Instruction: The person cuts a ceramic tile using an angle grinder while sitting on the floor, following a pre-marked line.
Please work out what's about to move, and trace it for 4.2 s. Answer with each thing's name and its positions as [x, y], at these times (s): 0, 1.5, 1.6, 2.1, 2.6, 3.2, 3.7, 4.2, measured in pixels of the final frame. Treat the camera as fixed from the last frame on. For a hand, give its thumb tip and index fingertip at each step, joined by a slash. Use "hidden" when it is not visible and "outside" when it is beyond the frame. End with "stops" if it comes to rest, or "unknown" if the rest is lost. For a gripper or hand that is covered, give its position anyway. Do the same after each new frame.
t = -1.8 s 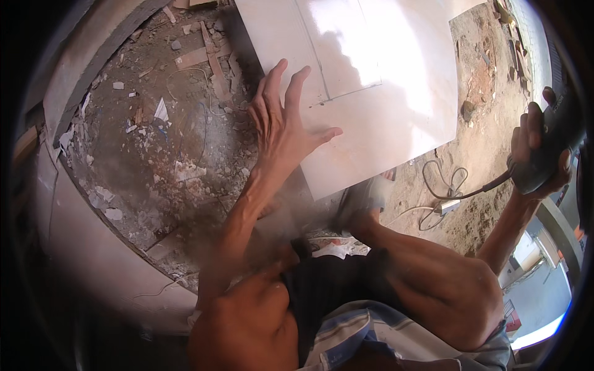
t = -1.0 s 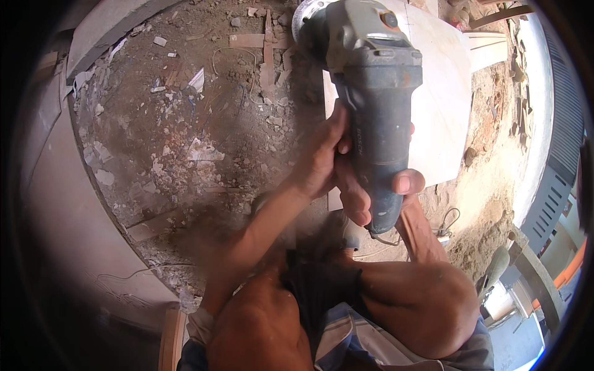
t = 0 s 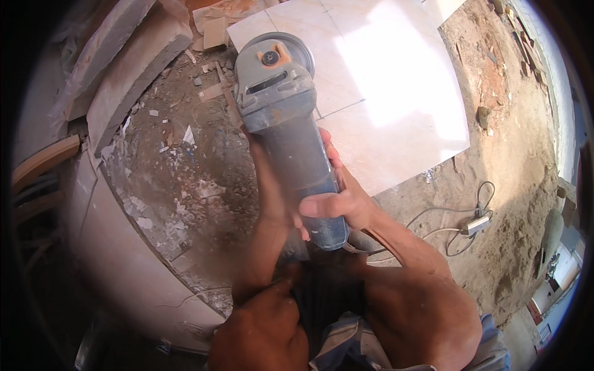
blue and grey angle grinder: [288, 134] [257, 53] [256, 52] [261, 47] [255, 49] stops
left hand: [251, 135]/[312, 129] [278, 114]/[263, 104] [274, 110]/[261, 101] [250, 77]/[252, 70] [245, 60]/[252, 61] stops
right hand: [301, 208]/[281, 169] [258, 90]/[283, 71] [258, 89]/[283, 71] [263, 81]/[287, 67] [255, 85]/[281, 72] stops

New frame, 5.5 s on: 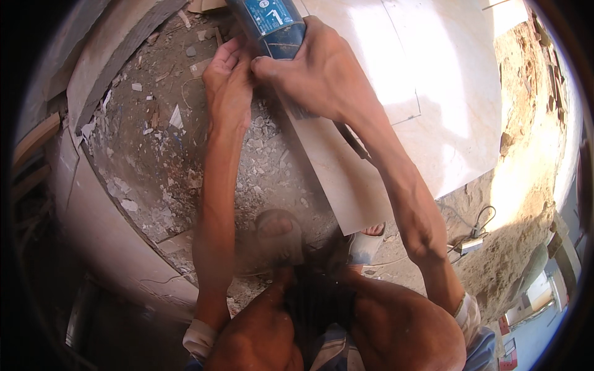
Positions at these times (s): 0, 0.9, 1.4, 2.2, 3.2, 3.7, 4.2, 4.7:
blue and grey angle grinder: [269, 17] [276, 29] [275, 28] [284, 42] [293, 62] [297, 71] [302, 81] [308, 90]
left hand: [253, 41]/[248, 37] [249, 42]/[246, 38] [248, 42]/[244, 38] [247, 43]/[245, 37] [245, 43]/[241, 37] [234, 49]/[237, 41] stops
right hand: [266, 66]/[302, 56] [272, 81]/[308, 68] [272, 80]/[307, 68] [278, 99]/[305, 72] [290, 119]/[316, 92] [294, 133]/[316, 96] [299, 140]/[322, 109] [305, 148]/[329, 118]

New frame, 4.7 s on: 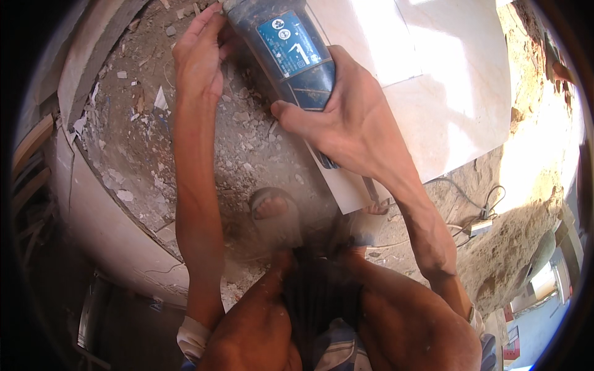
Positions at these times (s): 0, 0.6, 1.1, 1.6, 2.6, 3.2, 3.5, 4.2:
blue and grey angle grinder: [287, 46] [294, 60] [295, 65] outside outside outside outside [264, 17]
left hand: [210, 21]/[216, 11] [209, 26]/[210, 10] [205, 23]/[208, 11] [225, 7]/[200, 3] [231, 4]/outside [226, 11]/outside [225, 9]/[212, 1] [213, 16]/[211, 11]
right hand: [285, 110]/[316, 78] [292, 122]/[324, 87] [292, 130]/[322, 91] [251, 48]/[291, 25] [244, 35]/[281, 20] [243, 40]/[284, 25] [250, 49]/[289, 34] [264, 73]/[299, 55]

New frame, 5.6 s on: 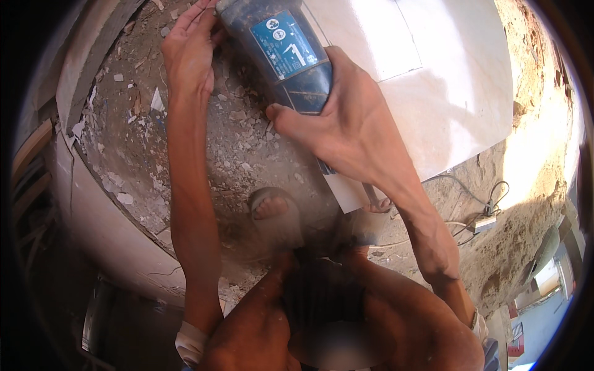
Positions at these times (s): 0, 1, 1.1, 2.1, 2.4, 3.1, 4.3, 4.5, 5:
blue and grey angle grinder: [282, 48] [292, 62] [292, 62] [303, 79] [305, 83] [312, 95] [321, 113] [323, 115] [326, 122]
left hand: [202, 17]/[201, 8] [211, 3]/outside [211, 3]/outside [215, 0]/outside [213, 3]/[216, 0] [210, 1]/outside stops
right hand: [280, 115]/[308, 75] [290, 128]/[321, 90] [290, 129]/[321, 90] [302, 146]/[330, 106] [304, 150]/[331, 108] [309, 159]/[330, 112] [321, 175]/[344, 134] [322, 179]/[343, 136] [323, 187]/[341, 139]

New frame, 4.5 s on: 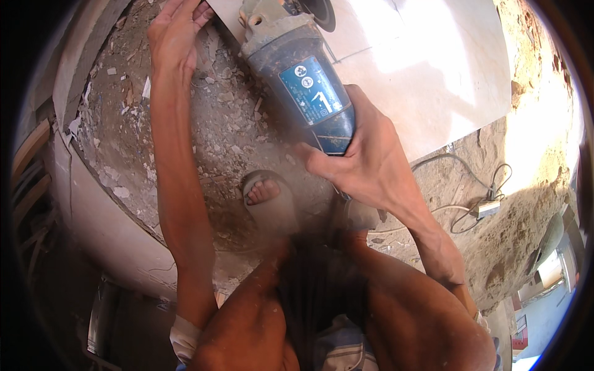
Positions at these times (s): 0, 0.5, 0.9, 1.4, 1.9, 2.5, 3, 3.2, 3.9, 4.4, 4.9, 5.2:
blue and grey angle grinder: [306, 85] [310, 93] [313, 98] [316, 106] [321, 114] [324, 121] [328, 126] [331, 128] [331, 135] [320, 111] outside outside
right hand: [307, 150]/[329, 108] [308, 159]/[328, 112] [312, 163]/[330, 116] [315, 170]/[334, 123] [320, 178]/[336, 128] [323, 184]/[339, 134] [325, 189]/[341, 139] [327, 190]/[343, 141] [329, 196]/[345, 145] [319, 179]/[341, 127] [230, 36]/[267, 0] [222, 20]/outside

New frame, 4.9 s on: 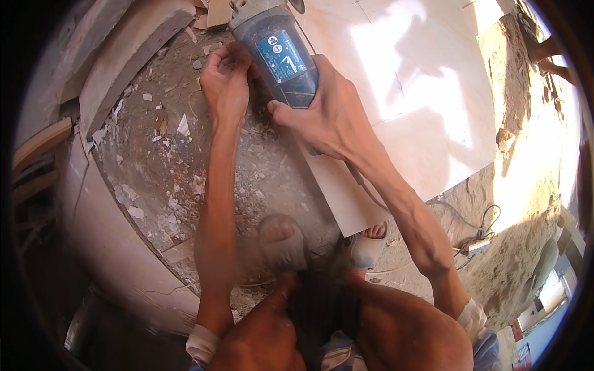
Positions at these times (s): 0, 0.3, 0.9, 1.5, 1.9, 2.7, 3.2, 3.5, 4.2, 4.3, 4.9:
blue and grey angle grinder: [279, 56] [271, 45] [271, 43] [274, 43] [273, 44] [264, 29] [266, 30] [267, 32] [269, 34] [269, 36] [271, 39]
left hand: [248, 51]/[239, 45] [244, 45]/[242, 43] [246, 31]/[249, 39] [249, 31]/[251, 38] [246, 31]/[249, 39] [249, 49]/[244, 45] [247, 48]/[244, 44] stops
right hand: [280, 108]/[306, 76] [272, 89]/[298, 64] [269, 85]/[294, 66] [271, 86]/[298, 67] [269, 86]/[296, 69] [261, 71]/[290, 71] [261, 74]/[281, 71] [262, 77]/[284, 74] [265, 78]/[292, 86] [266, 79]/[292, 87] [268, 86]/[289, 84]

